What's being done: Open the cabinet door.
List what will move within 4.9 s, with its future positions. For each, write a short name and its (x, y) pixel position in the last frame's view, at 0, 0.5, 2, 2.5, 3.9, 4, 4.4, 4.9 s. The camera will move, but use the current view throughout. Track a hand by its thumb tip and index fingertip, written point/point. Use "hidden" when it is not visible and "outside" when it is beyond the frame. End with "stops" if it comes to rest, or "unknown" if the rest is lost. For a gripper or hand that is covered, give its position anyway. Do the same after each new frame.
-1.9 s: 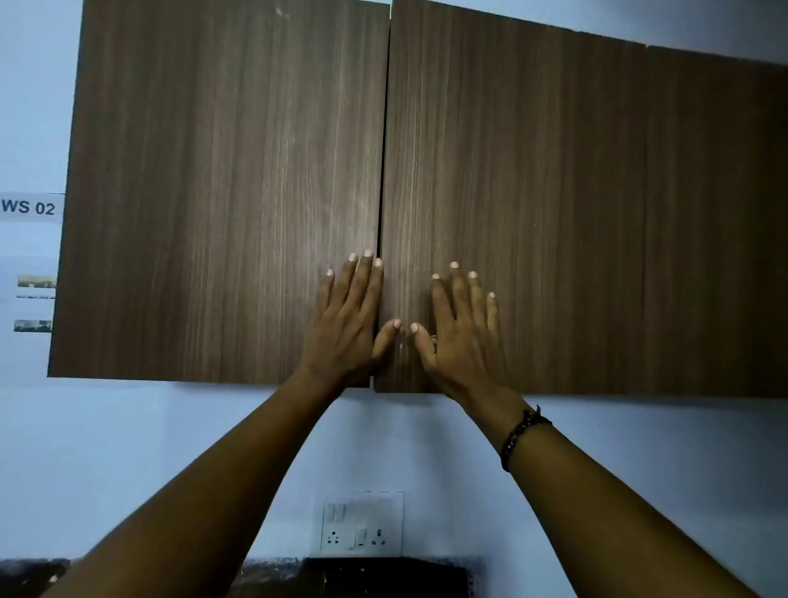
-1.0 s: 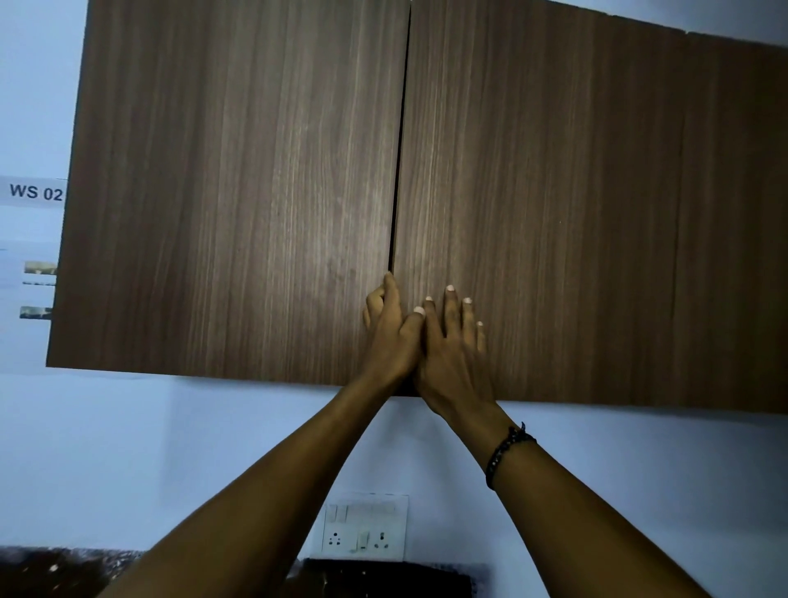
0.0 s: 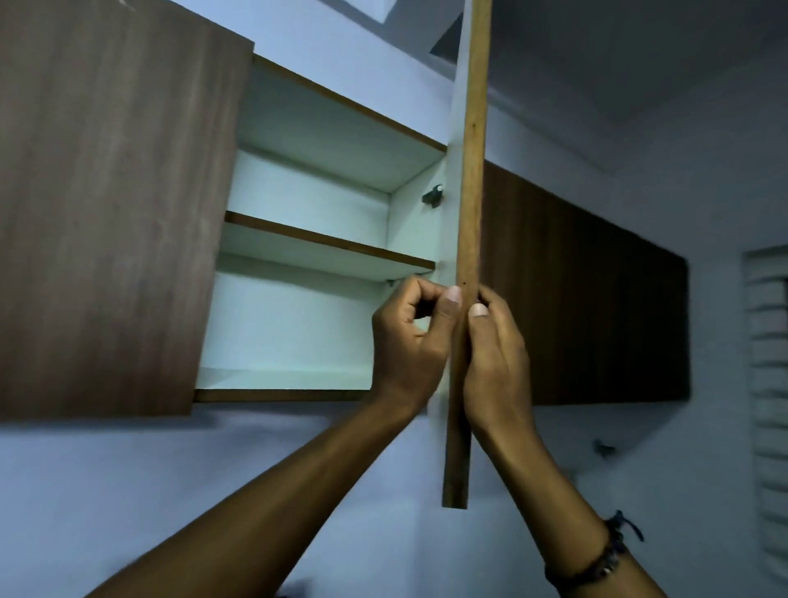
wooden cabinet door (right-hinged): (465, 234) (532, 254) (552, 277) (552, 277) hidden hidden hidden hidden
wooden cabinet door (left-hinged): (105, 216) (105, 216) (105, 216) (30, 192) outside outside outside outside
left hand: (452, 289)/(449, 304) (630, 318)/(599, 269) (357, 323)/(356, 286) (187, 332)/(186, 288) unknown
right hand: (476, 303)/(461, 280) (648, 325)/(609, 341) (363, 315)/(361, 297) (199, 319)/(208, 313) unknown

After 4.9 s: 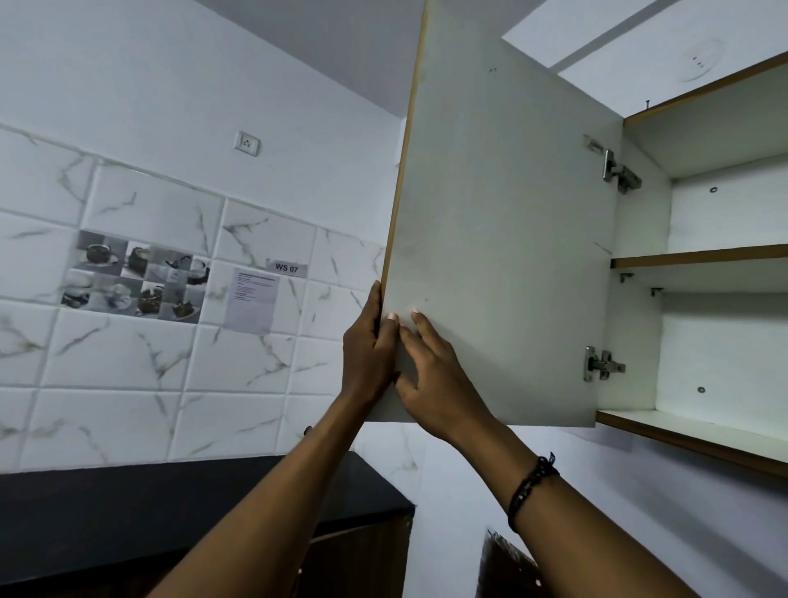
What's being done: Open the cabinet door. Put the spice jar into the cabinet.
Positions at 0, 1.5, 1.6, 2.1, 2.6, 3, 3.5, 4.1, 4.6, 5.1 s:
wooden cabinet door (left-hinged): (499, 240) hidden hidden hidden hidden hidden hidden hidden (478, 298) (478, 298)
gray-lidded garam masala jar: hidden outside outside outside outside outside outside outside (723, 466) (717, 378)
left hand: (388, 316)/(383, 280) outside outside outside outside outside outside outside (681, 405)/(697, 423) (682, 334)/(686, 352)
right hand: (397, 369)/(399, 317) outside outside outside outside outside outside outside (761, 430)/(753, 431) (748, 348)/(759, 365)

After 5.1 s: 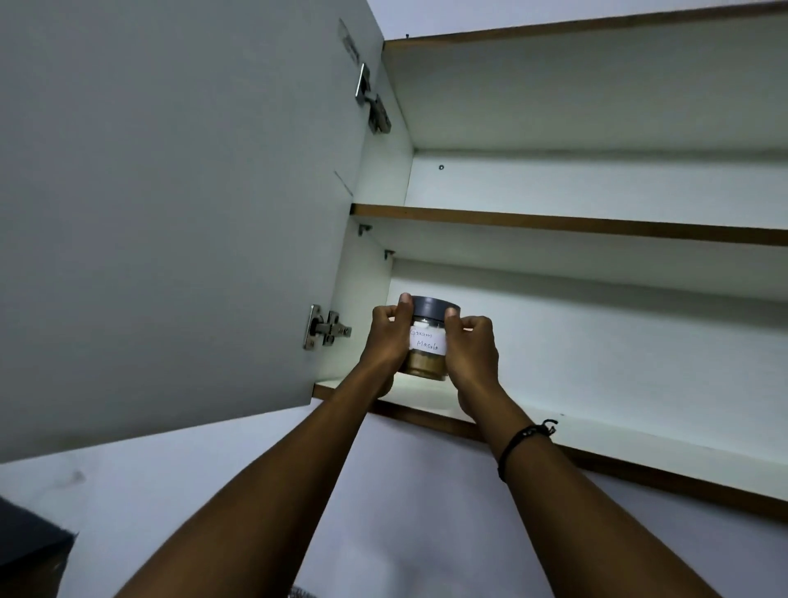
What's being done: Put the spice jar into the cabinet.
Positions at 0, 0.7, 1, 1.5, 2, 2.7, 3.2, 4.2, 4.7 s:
gray-lidded garam masala jar: (428, 338) (400, 341) (396, 352) stops
left hand: (406, 291)/(406, 312) (378, 312)/(390, 317) (379, 328)/(387, 330) (383, 340)/(385, 343) (407, 397)/(420, 407) outside outside outside outside
right hand: (454, 308)/(458, 325) (409, 343)/(421, 327) (405, 361)/(409, 345) (400, 372)/(398, 355) (433, 425)/(435, 424) outside unknown

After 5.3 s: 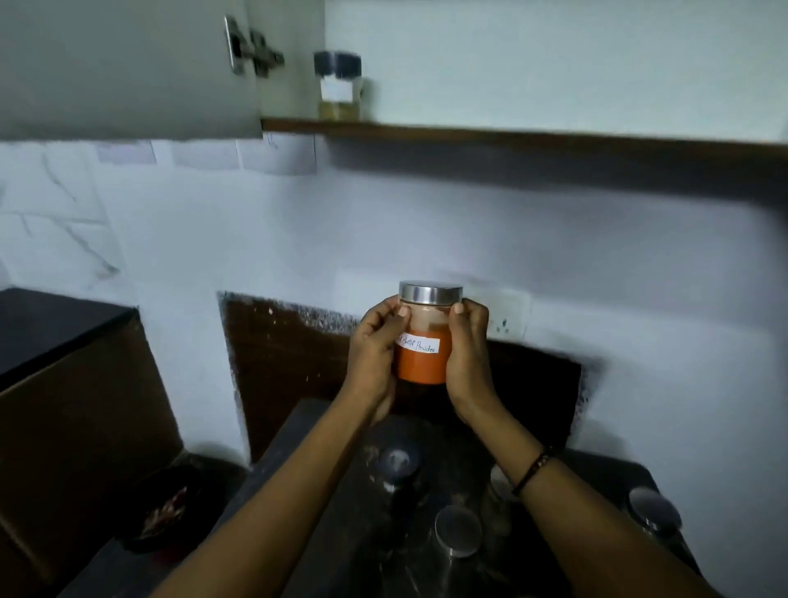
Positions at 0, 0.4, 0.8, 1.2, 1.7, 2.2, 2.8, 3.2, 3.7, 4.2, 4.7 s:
steel-lidded jar of orange chilli powder: (426, 333) (446, 75) (437, 31) (407, 49) (399, 77) (391, 75) (385, 52) stops
gray-lidded black pepper jar: (396, 471) (396, 471) (396, 471) (396, 471) (396, 471) (396, 471) (396, 471) (396, 471) (399, 449) (397, 450) (398, 425)
left hand: (405, 315)/(411, 306) (419, 47)/(419, 47) outside (392, 18)/(394, 25) (386, 58)/(386, 61) (379, 67)/(374, 70) (414, 151)/(435, 161) (437, 377)/(449, 376) (391, 446)/(398, 449) (397, 453)/(389, 438) (371, 423)/(383, 431)
right hand: (453, 306)/(450, 303) (474, 41)/(473, 38) (462, 2)/(462, 3) (423, 37)/(431, 38) (408, 81)/(407, 70) (387, 98)/(386, 77) (422, 157)/(415, 148) (438, 390)/(437, 366) (396, 464)/(401, 446) (392, 475)/(410, 444) (402, 432)/(415, 407)

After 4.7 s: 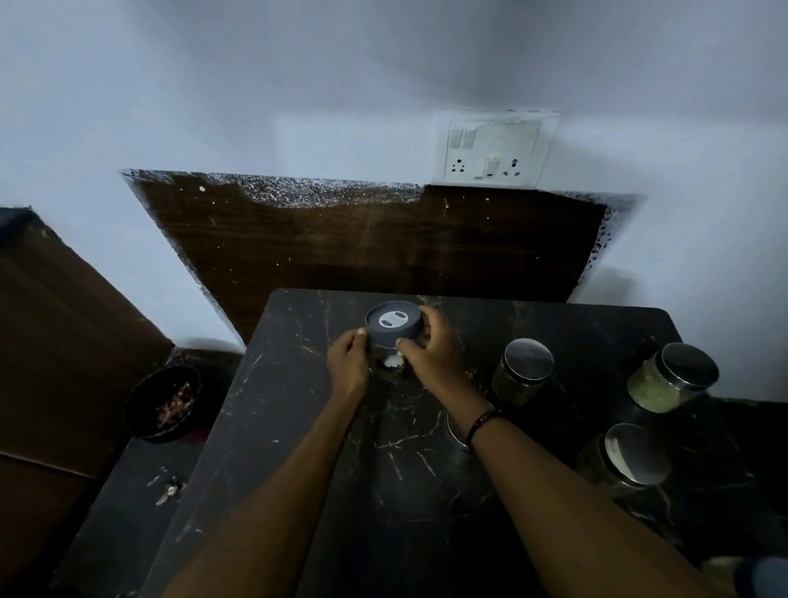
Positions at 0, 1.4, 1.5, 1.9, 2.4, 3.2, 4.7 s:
gray-lidded black pepper jar: (392, 337) hidden hidden outside outside outside outside

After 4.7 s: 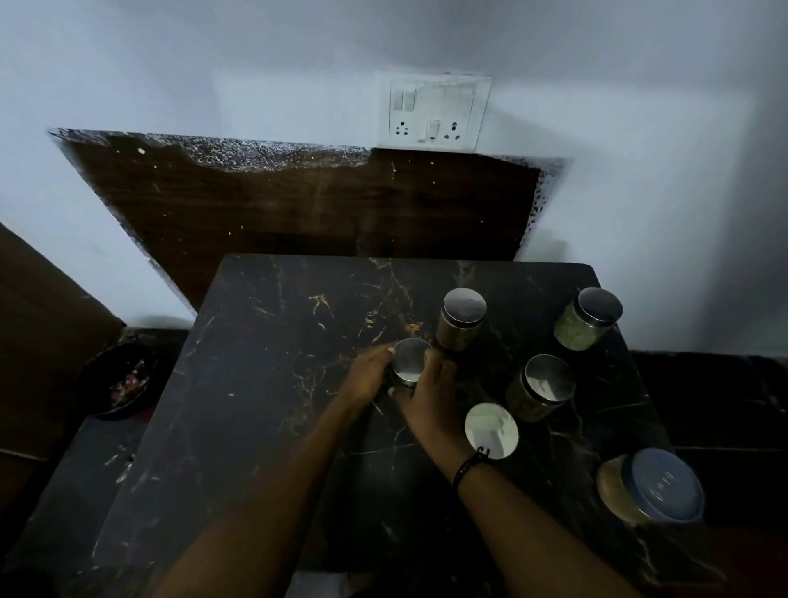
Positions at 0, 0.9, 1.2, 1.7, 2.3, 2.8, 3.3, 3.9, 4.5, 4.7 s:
steel-lidded clear black pepper jar: (410, 370) (404, 352) (409, 338) (446, 94) outside outside outside outside outside hidden
left hand: (389, 350)/(408, 347) (380, 325)/(391, 328) (383, 312)/(395, 310) (407, 14)/(416, 23) outside outside outside outside (489, 103)/(510, 98) (483, 280)/(497, 280)
right hand: (391, 391)/(426, 351) (433, 332)/(422, 309) (436, 315)/(425, 290) (496, 45)/outside outside outside outside outside (513, 108)/(505, 99) (494, 297)/(488, 285)

